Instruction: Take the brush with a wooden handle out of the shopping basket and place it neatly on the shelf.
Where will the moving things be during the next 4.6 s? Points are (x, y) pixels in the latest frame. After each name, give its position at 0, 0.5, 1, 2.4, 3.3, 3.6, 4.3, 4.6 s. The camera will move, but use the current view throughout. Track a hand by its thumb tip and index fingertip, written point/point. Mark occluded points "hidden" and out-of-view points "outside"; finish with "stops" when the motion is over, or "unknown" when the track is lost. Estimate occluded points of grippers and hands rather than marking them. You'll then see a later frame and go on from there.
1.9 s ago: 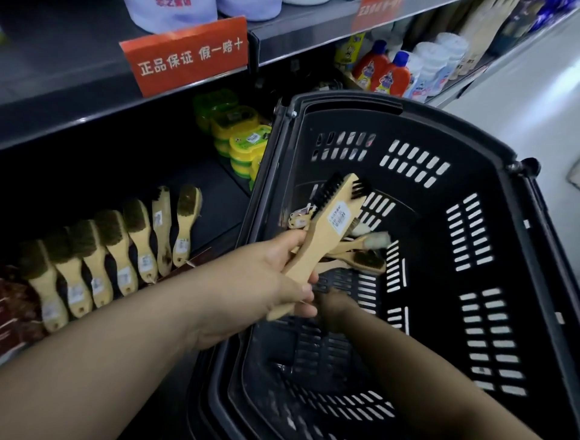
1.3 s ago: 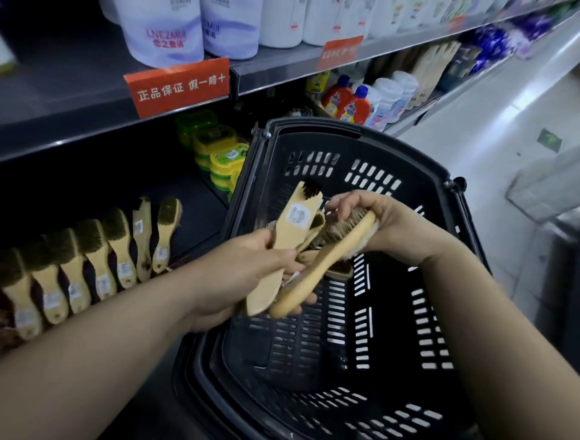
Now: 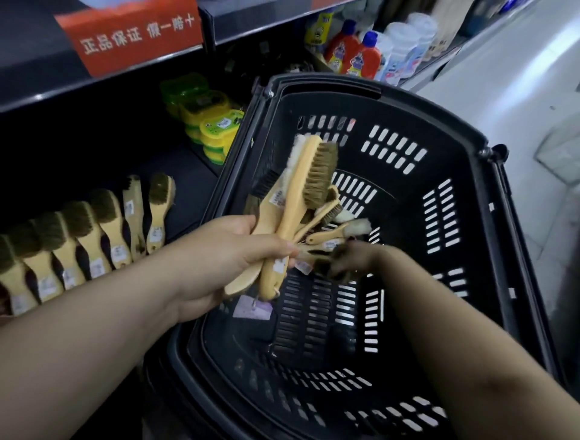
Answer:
flat wooden brush with black bristles: (263, 231) (260, 205) (257, 197) (97, 232) outside (9, 265) (41, 251) (30, 257)
double-sided wooden brush: (294, 213) (296, 199) (290, 182) (126, 205) outside (12, 239) (50, 228) (41, 234)
wooden brush with brown bristles: (317, 259) (344, 224) (317, 197) (211, 187) (55, 237) (88, 225) (121, 217) (204, 181)
wooden brush with brown bristles: hidden hidden hidden (220, 215) (176, 219) (173, 201) stops
left hand: (302, 259)/(303, 243) (285, 229)/(290, 205) (306, 250)/(288, 202) (167, 255)/(150, 220) (24, 277)/outside (61, 261)/(41, 261) (92, 255)/(67, 249) (66, 262)/(54, 254)
right hand: (331, 276)/(328, 268) (381, 189)/(360, 178) (349, 137)/(321, 152) (220, 227)/(182, 245) (158, 240)/(168, 228) (174, 218)/(178, 215) (86, 248)/(79, 257) (176, 204)/(165, 191)

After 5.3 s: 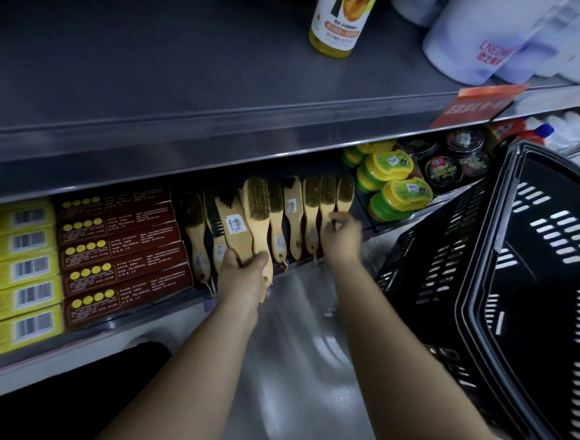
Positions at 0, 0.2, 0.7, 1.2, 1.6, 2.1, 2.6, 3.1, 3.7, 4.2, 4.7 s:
flat wooden brush with black bristles: (238, 236) (231, 239) (126, 257) (191, 237) (221, 226) stops
double-sided wooden brush: (258, 222) (254, 229) (197, 225) (193, 208) (192, 229) (192, 231) (201, 241) stops
double-sided wooden brush: hidden hidden hidden hidden hidden hidden hidden hidden (539, 303) (516, 311) outside
left hand: (263, 248)/(256, 244) (258, 254)/(251, 245) (128, 272)/(140, 256) (200, 253)/(184, 245) (203, 257)/(203, 249) (196, 268)/(199, 256) (349, 260)/(357, 252) (516, 345)/(471, 333) (524, 343)/(489, 331) (525, 372)/(482, 357) (494, 344)/(497, 327)
right hand: (326, 223)/(326, 217) (258, 253)/(249, 262) (201, 238)/(204, 238) (209, 244)/(203, 260) (221, 257)/(226, 249) (228, 260)/(230, 241) (393, 252)/(386, 248) (477, 344)/(477, 337) (390, 297)/(390, 285) (384, 299)/(385, 296) (412, 318)/(412, 315)

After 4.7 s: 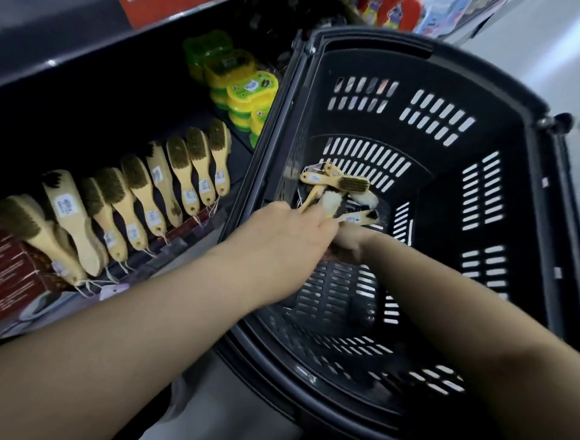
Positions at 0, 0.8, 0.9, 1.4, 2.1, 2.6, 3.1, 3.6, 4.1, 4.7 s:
double-sided wooden brush: (326, 209) (371, 185) (375, 173) (385, 144) (406, 168) (364, 161) hidden hidden (358, 184) (365, 189)
flat wooden brush with black bristles: (357, 218) (344, 220) (339, 221) (329, 236) (341, 223) (336, 195) (335, 191) (335, 194) (320, 197) (323, 195)
wooden brush with brown bristles: (335, 181) (335, 181) (335, 181) (335, 181) hidden hidden (375, 232) (356, 212) (338, 209) (344, 204)
double-sided wooden brush: hidden hidden hidden hidden hidden hidden hidden hidden (348, 188) (340, 212)
left hand: (322, 240)/(331, 221) (338, 201)/(347, 205) (324, 210)/(336, 205) (305, 218)/(317, 209) (340, 250)/(334, 231) (326, 247)/(333, 236) (332, 228)/(336, 220) (338, 248)/(338, 235) (325, 241)/(329, 231) (329, 238)/(328, 224)
right hand: (315, 241)/(310, 238) (346, 228)/(352, 218) (348, 227)/(359, 207) (350, 242)/(340, 230) (363, 221)/(337, 190) (344, 199)/(347, 187) (384, 210)/(369, 206) (369, 158)/(354, 171) (349, 204)/(360, 182) (341, 229)/(349, 212)

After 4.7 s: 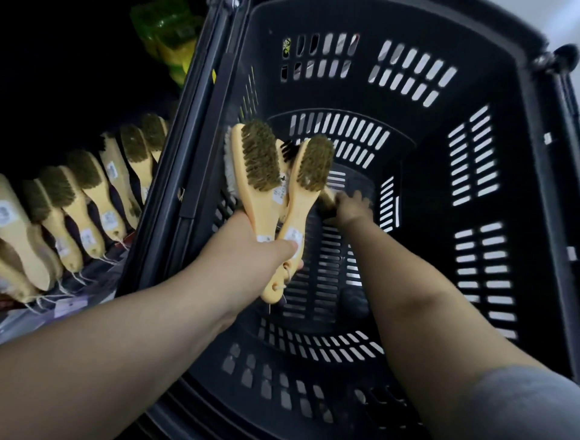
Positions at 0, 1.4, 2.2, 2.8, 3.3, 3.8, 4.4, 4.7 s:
double-sided wooden brush: (261, 200) (235, 251) outside outside outside outside outside outside
flat wooden brush with black bristles: (282, 189) (264, 239) outside outside outside outside outside outside
wooden brush with brown bristles: (302, 201) (310, 267) outside outside outside outside outside (22, 194)
double-sided wooden brush: (328, 200) hidden hidden hidden outside outside outside outside
left hand: (295, 241)/(295, 224) (308, 311)/(309, 279) (49, 336)/(85, 297) outside outside outside outside outside
right hand: (330, 220)/(339, 199) (307, 244)/(300, 258) (113, 284)/(99, 243) outside (45, 239)/(48, 225) (49, 243)/(47, 229) (2, 233)/outside (62, 205)/(69, 188)

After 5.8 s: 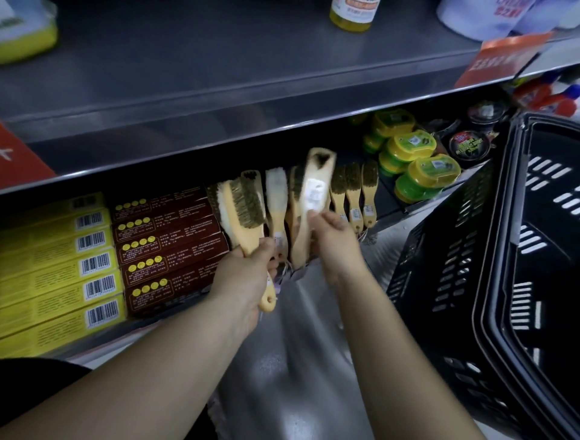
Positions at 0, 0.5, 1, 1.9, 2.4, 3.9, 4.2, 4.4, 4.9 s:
double-sided wooden brush: (249, 236) (241, 224) (292, 219) (330, 193) (330, 197) (335, 191) stops
double-sided wooden brush: hidden hidden hidden hidden hidden (540, 229) (526, 240) outside outside
left hand: (271, 236)/(274, 241) (251, 226)/(263, 224) (301, 232)/(302, 228) (316, 227)/(325, 191) (317, 222)/(321, 188) (537, 245)/(528, 240) (528, 238)/(530, 239) (514, 229)/(528, 234) (562, 237)/(543, 230)
right hand: (309, 213)/(300, 216) (318, 208)/(315, 206) (321, 205)/(325, 197) (332, 208)/(331, 204) (330, 215)/(336, 206) unknown

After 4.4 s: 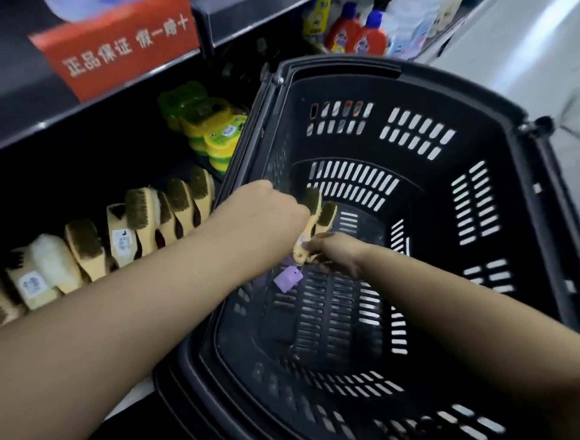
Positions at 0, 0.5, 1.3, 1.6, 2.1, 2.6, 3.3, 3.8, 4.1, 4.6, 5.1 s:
double-sided wooden brush: (307, 225) (344, 203) (344, 189) (357, 221) (330, 227) hidden hidden outside outside outside (87, 214)
double-sided wooden brush: (324, 220) (324, 220) (324, 220) (335, 243) (336, 252) hidden hidden outside outside outside (31, 241)
left hand: (288, 218)/(295, 221) (323, 213)/(317, 207) (304, 241)/(321, 214) (301, 251)/(317, 225) (306, 256)/(319, 227) (276, 243)/(285, 200) outside (49, 271)/(68, 252) (90, 256)/(94, 238) (149, 236)/(146, 221) (153, 211)/(160, 200)
right hand: (303, 245)/(303, 250) (308, 244)/(299, 239) (328, 265)/(329, 257) (319, 277)/(312, 250) (325, 268)/(325, 271) (327, 235)/(304, 251) (1, 323)/(27, 313) (159, 261)/(176, 245) (175, 231)/(158, 227) (179, 225)/(180, 224) (202, 205)/(185, 218)

